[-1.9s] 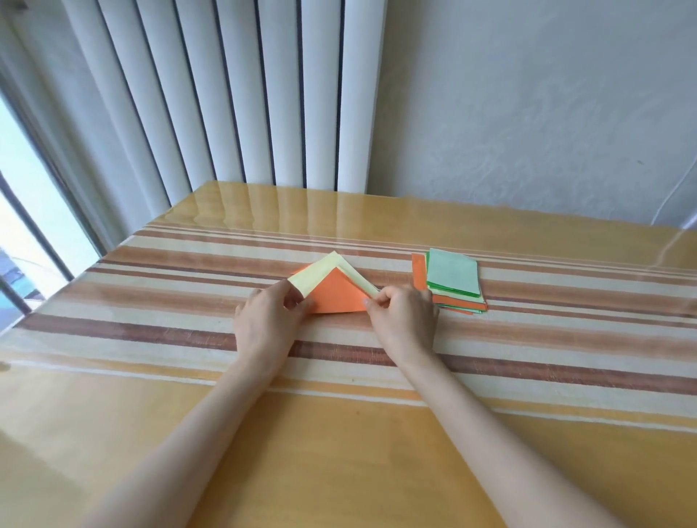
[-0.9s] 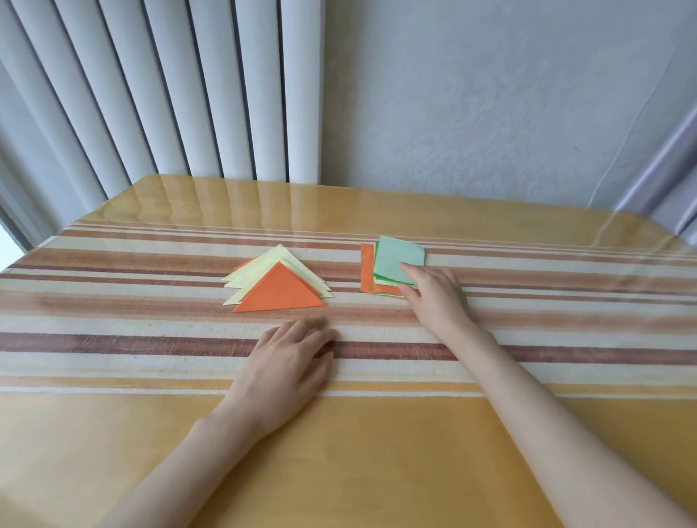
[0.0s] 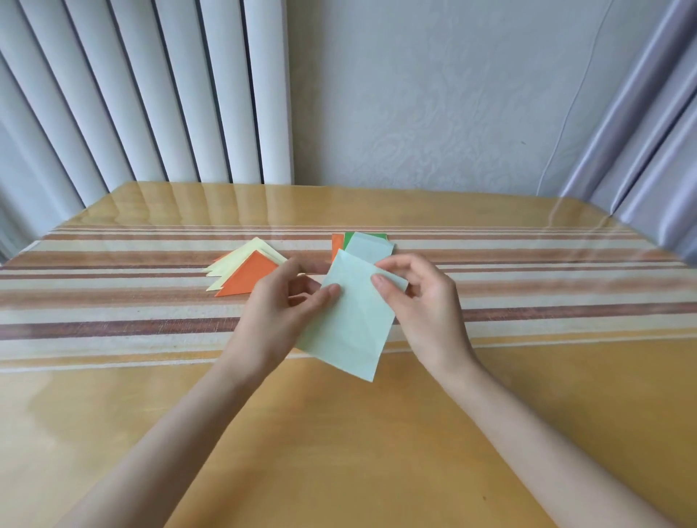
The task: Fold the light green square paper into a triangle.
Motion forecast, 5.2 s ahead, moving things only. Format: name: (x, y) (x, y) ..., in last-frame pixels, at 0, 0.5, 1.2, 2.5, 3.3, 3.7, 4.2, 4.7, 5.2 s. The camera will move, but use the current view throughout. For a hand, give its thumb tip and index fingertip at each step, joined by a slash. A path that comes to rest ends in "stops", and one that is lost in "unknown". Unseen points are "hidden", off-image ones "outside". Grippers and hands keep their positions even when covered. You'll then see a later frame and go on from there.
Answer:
light green paper: (351, 316) (339, 367) (336, 361) (322, 356) (325, 353) (327, 355) (330, 356) (330, 353) (319, 359)
left hand: (340, 286)/(336, 273) (327, 340)/(322, 335) (325, 391)/(313, 395) (286, 403)/(297, 389) (301, 413)/(306, 389) (304, 409)/(315, 384) (301, 410)/(315, 387) (346, 406)/(330, 378) (293, 412)/(287, 405)
right hand: (372, 279)/(375, 273) (369, 347)/(355, 338) (350, 403)/(333, 346) (330, 334)/(349, 346) (327, 402)/(329, 372) (335, 403)/(335, 376) (384, 371)/(393, 355) (358, 393)/(349, 362) (359, 393)/(349, 362)

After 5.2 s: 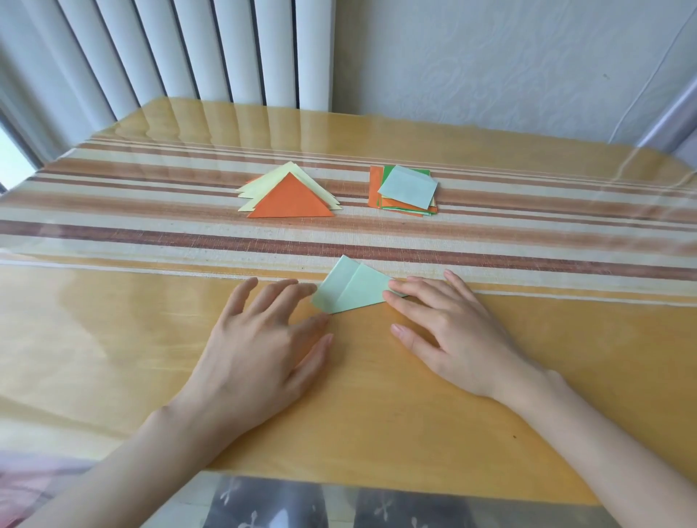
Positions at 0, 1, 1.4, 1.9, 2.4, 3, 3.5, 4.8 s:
light green paper: (352, 286) (378, 307) (371, 307) (376, 310) (379, 312) (371, 308) (362, 269) (357, 298)
left hand: (323, 333)/(317, 328) (336, 290)/(341, 285) (305, 311)/(331, 298) (316, 308)/(332, 301) (339, 313)/(352, 284) (313, 303)/(324, 288) (339, 297)/(345, 289) (352, 305)/(335, 280)
right hand: (391, 324)/(381, 295) (380, 291)/(376, 287) (408, 294)/(370, 283) (440, 297)/(387, 278) (419, 301)/(374, 283) (371, 298)/(357, 284) (365, 266)/(354, 252) (354, 262)/(345, 259)

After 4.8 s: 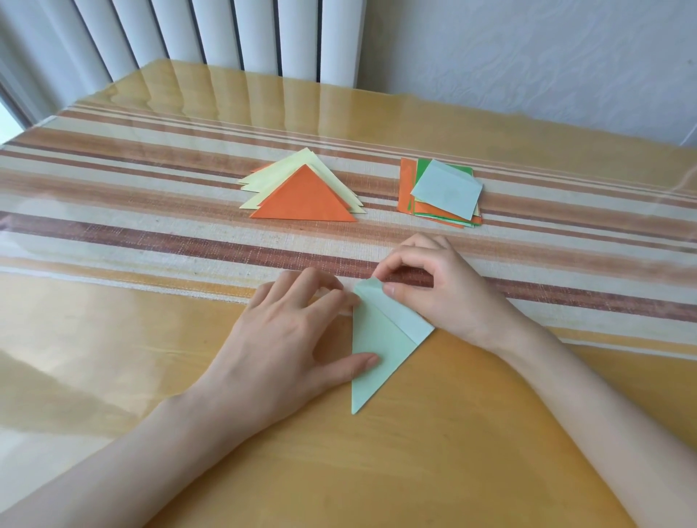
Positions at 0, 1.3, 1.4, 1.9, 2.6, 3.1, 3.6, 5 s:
light green paper: (381, 337) (377, 336) (378, 336) (384, 329) (373, 293) (371, 321) (394, 351) (384, 349)
left hand: (377, 354)/(355, 309) (379, 349)/(351, 294) (383, 346)/(343, 298) (434, 387)/(369, 264) (347, 307)/(352, 234) (355, 315)/(370, 251) (365, 310)/(357, 309) (299, 321)/(334, 338)
right hand: (380, 287)/(369, 284) (416, 293)/(384, 285) (414, 294)/(381, 288) (403, 309)/(410, 315) (429, 283)/(429, 278) (424, 285)/(420, 279) (419, 296)/(408, 289) (367, 303)/(374, 302)

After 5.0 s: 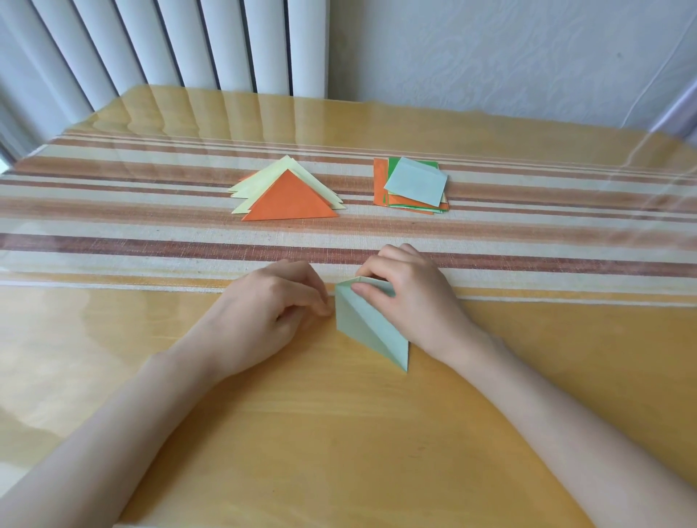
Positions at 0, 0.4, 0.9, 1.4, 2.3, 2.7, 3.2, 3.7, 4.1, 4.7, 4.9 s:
light green paper: (371, 320) (374, 325) (359, 339) (373, 334) (385, 323) (388, 325) (375, 263) (294, 201) (284, 203) (283, 197) (289, 201)
left hand: (295, 299)/(328, 314) (338, 291)/(337, 287) (337, 308)/(347, 300) (321, 304)/(345, 296) (358, 296)/(346, 284) (356, 291)/(343, 286) (333, 256)/(315, 263) (264, 210)/(254, 218) (248, 207)/(245, 205) (258, 226)/(266, 228) (279, 238)/(291, 222)
right hand: (354, 283)/(360, 283) (357, 283)/(366, 287) (361, 322)/(360, 289) (404, 321)/(419, 309) (402, 312)/(398, 272) (428, 334)/(378, 326) (391, 279)/(389, 276) (317, 204)/(318, 210) (313, 203)/(323, 200) (333, 223)/(290, 195) (394, 203)/(379, 185)

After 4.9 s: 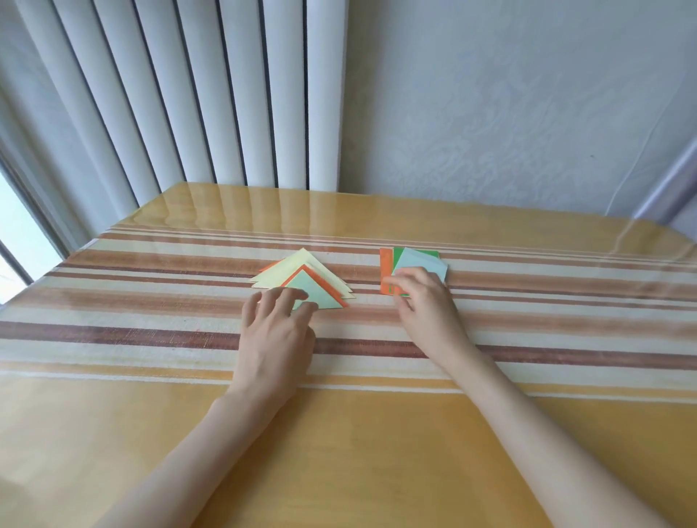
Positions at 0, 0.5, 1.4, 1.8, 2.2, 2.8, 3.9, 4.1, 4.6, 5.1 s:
light green paper: (423, 262) (422, 264) (402, 399) (398, 389) (384, 395) (377, 393) (377, 391) (384, 392) stops
left hand: (295, 330)/(305, 313) (364, 355)/(369, 346) (389, 423)/(390, 398) (363, 392)/(379, 390) (348, 405)/(367, 413) (349, 394)/(357, 399) (373, 411)/(362, 393) (384, 399)/(371, 388) (379, 385)/(354, 406) (374, 387)/(359, 381)
right hand: (400, 295)/(386, 277) (438, 285)/(433, 289) (431, 374)/(419, 356) (436, 397)/(410, 368) (403, 359)/(390, 345) (402, 397)/(406, 404) (409, 387)/(419, 392) (429, 410)/(428, 408) (424, 389)/(442, 413) (417, 392)/(442, 414)

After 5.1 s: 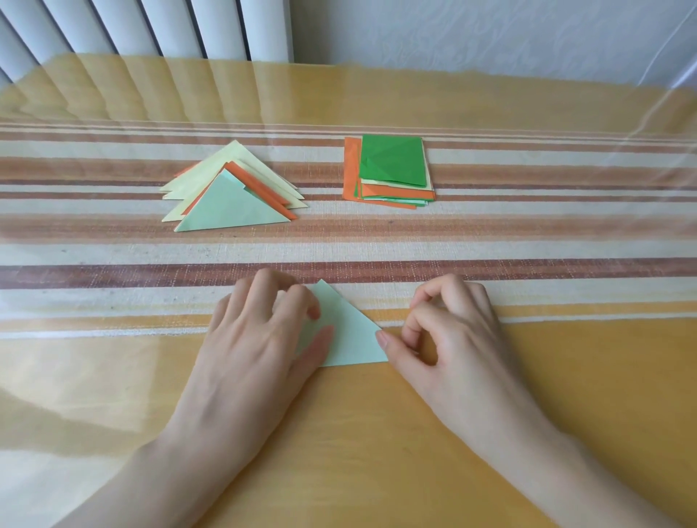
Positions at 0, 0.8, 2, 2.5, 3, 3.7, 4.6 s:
light green paper: (340, 330) (334, 331) (327, 338) (329, 343) (324, 343) (357, 356) (358, 356)
left hand: (326, 326)/(307, 317) (274, 412)/(320, 357) (265, 406)/(289, 368) (259, 404)/(265, 388) (292, 380)/(282, 324) (278, 350)/(298, 348) (271, 367)/(297, 346)
right hand: (383, 328)/(415, 351) (470, 353)/(397, 336) (408, 390)/(363, 356) (448, 365)/(417, 346) (351, 329)/(351, 284) (393, 317)/(350, 316) (432, 340)/(383, 316)

